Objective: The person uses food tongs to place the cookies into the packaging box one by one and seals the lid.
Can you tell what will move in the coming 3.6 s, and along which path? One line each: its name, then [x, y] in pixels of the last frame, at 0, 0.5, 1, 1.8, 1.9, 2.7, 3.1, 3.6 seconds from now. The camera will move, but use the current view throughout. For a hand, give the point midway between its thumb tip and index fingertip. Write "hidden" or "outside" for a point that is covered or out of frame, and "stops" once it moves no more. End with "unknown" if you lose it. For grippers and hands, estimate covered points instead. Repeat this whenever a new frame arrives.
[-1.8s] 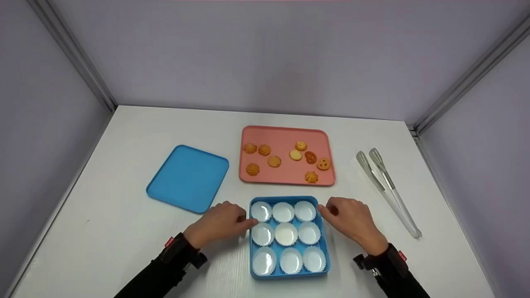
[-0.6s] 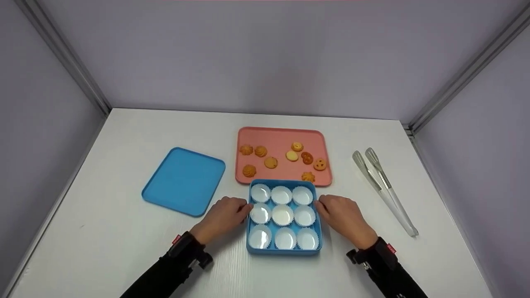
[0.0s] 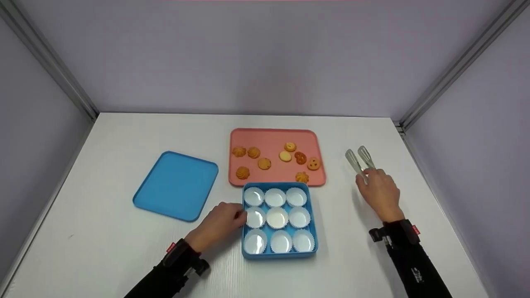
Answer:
metal food tongs: [373, 180] [375, 184] [375, 184] [348, 182] [344, 187] stops
right hand: [359, 176] [372, 182] [371, 186] [344, 181] [339, 187] [333, 189] stops

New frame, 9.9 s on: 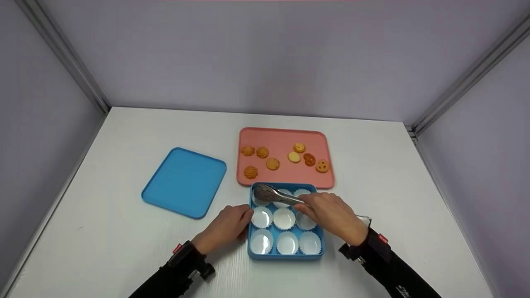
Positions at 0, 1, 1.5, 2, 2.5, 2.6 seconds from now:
metal food tongs: [304, 204] [305, 205] [311, 201] [309, 202] [314, 199] [319, 195]
right hand: [295, 210] [297, 206] [304, 203] [302, 205] [306, 200] [313, 195]

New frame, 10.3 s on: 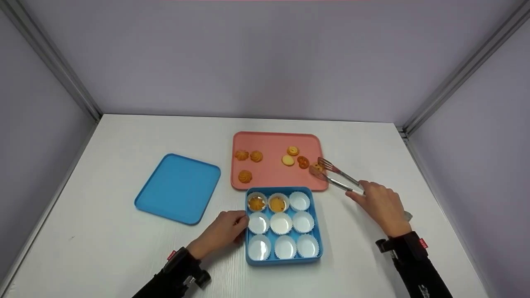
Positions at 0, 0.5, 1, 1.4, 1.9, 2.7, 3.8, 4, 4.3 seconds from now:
metal food tongs: [354, 187] [352, 185] [349, 185] [342, 179] [338, 178] [340, 176] [342, 179] [344, 181] [349, 186]
right hand: [353, 191] [352, 189] [348, 190] [340, 185] [335, 183] [336, 181] [340, 182] [341, 184] [345, 189]

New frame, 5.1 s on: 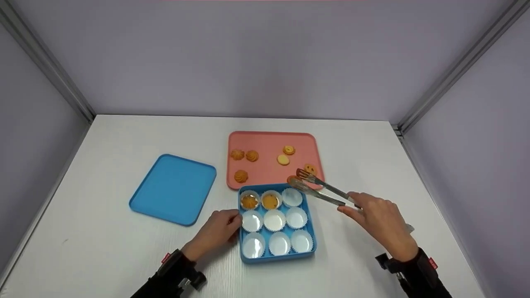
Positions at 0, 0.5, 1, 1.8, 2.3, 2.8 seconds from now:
metal food tongs: [345, 201] [343, 207] [343, 210] [338, 205] [341, 204] [335, 182]
brown pretzel-shaped cookie: [295, 180] [293, 190] [293, 195] [291, 197] stops
right hand: [343, 204] [341, 211] [338, 211] [332, 208] [333, 206] [331, 185]

